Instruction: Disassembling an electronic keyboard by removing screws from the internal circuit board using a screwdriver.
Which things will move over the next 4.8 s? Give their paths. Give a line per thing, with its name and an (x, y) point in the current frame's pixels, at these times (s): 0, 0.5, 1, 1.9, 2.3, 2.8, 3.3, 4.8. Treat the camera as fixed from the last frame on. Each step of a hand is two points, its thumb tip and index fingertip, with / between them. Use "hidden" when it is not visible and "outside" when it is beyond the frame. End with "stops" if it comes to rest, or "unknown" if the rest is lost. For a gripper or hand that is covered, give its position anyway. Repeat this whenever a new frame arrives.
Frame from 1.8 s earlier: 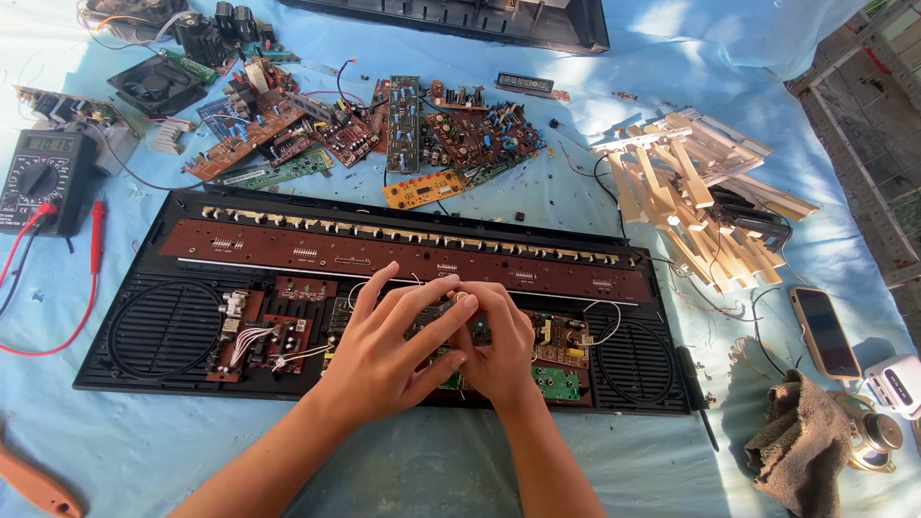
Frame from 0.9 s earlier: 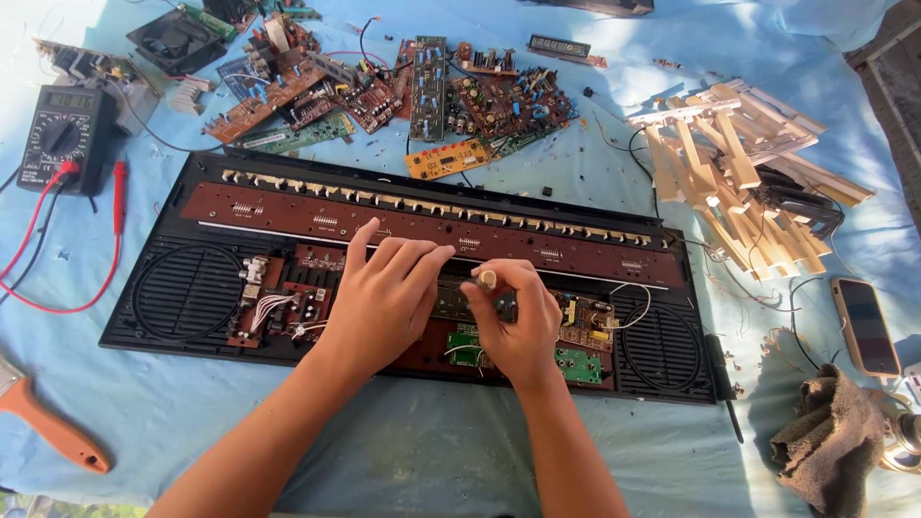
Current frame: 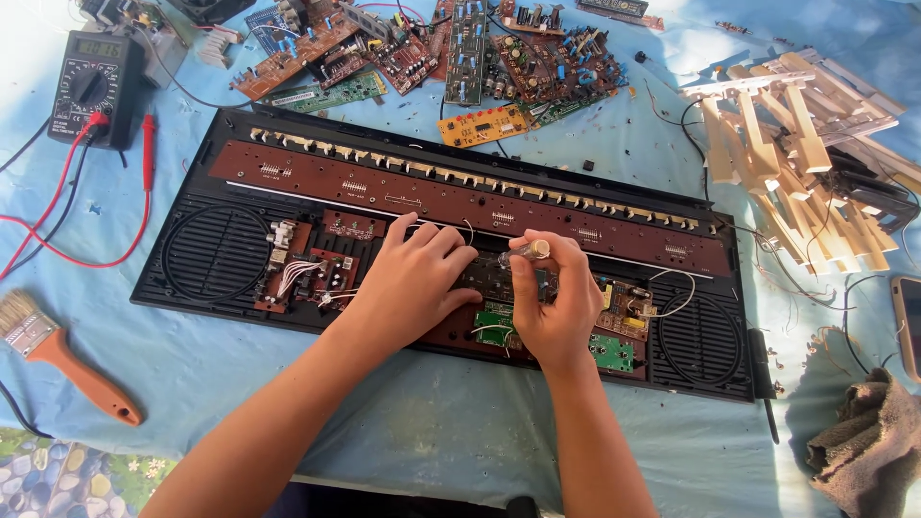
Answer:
right hand: (518, 253)/(530, 236) (518, 252)/(535, 237) (516, 250)/(533, 237) (524, 250)/(539, 231) (526, 249)/(539, 229) (498, 255)/(511, 236) (495, 255)/(508, 234) (524, 248)/(534, 230)

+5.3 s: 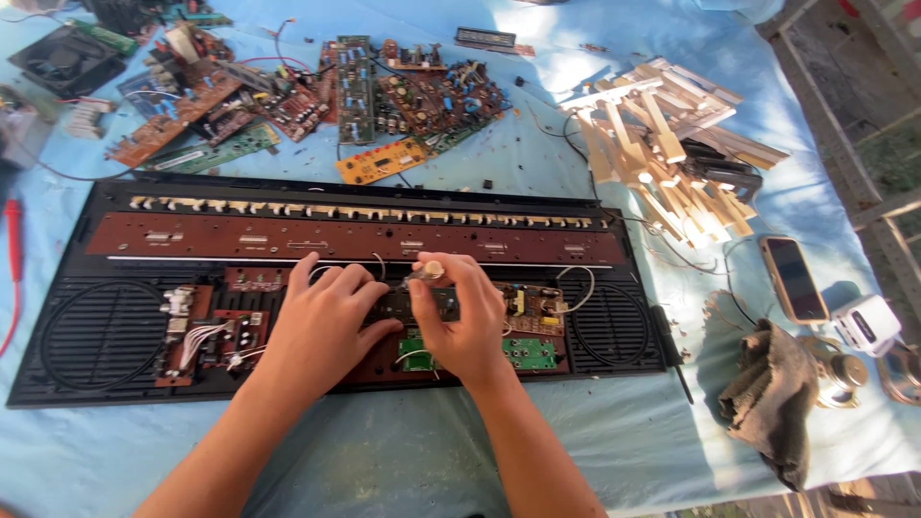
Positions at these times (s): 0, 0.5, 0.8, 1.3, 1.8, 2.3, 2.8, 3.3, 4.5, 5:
clear-handled screwdriver with brass cap: (423, 275) (425, 271) (423, 270) (420, 268) (416, 272) (418, 271) (417, 269) (420, 269) (404, 272) (405, 273)
right hand: (412, 277)/(420, 257) (414, 273)/(423, 252) (412, 274)/(422, 251) (407, 273)/(418, 249) (402, 275)/(416, 255) (407, 272)/(421, 255) (405, 271)/(421, 255) (408, 273)/(424, 257) (393, 274)/(407, 261) (393, 277)/(409, 263)

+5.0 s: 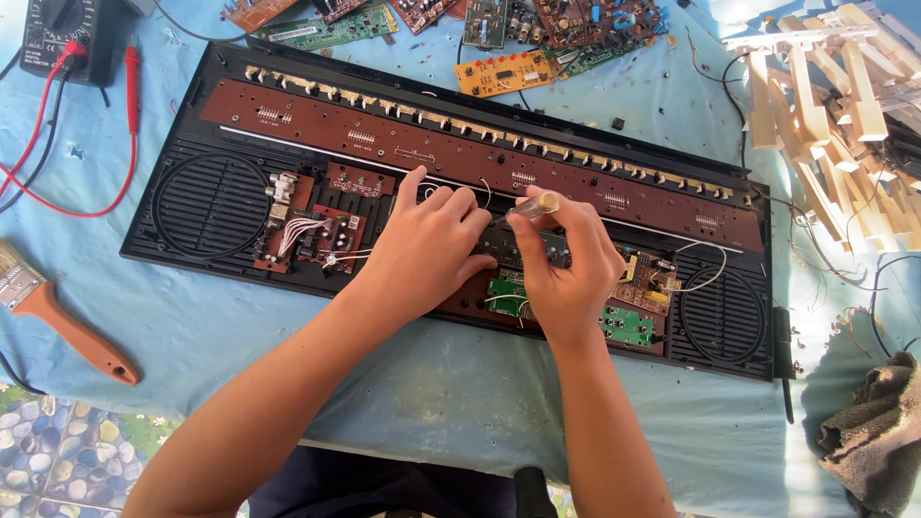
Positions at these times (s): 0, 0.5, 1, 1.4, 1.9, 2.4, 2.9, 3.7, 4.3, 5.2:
clear-handled screwdriver with brass cap: (528, 209) (537, 210) (567, 207) (563, 208) (574, 203) stops
right hand: (514, 211)/(534, 199) (524, 209)/(544, 200) (551, 205)/(566, 197) (550, 206)/(561, 198) (558, 202)/(570, 186) (560, 203)/(573, 185) (561, 204)/(574, 187) (559, 203)/(573, 186) (565, 202)/(579, 187) (556, 200)/(571, 182)

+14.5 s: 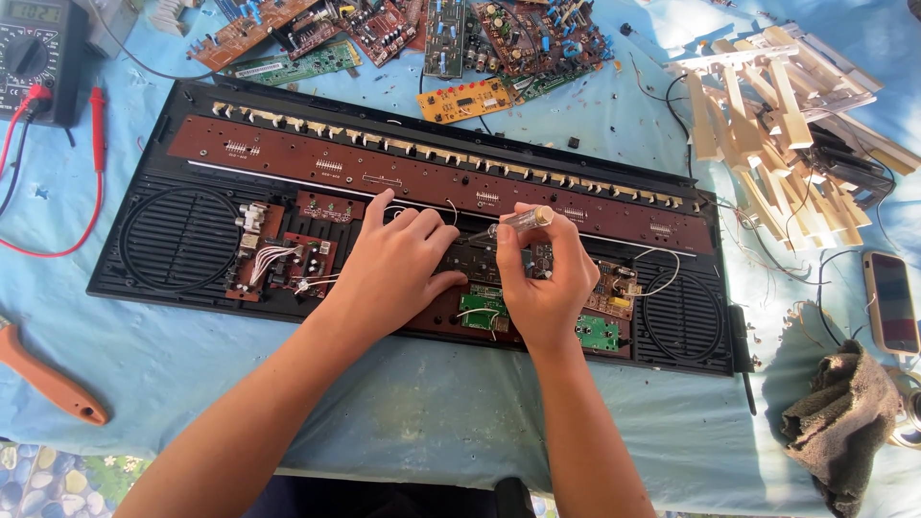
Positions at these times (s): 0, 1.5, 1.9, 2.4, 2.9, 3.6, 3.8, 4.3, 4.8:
right hand: (507, 222)/(520, 211) (499, 228)/(511, 217) (494, 227)/(504, 214) (491, 226)/(501, 213) (490, 228)/(499, 211) (494, 226)/(507, 209) stops

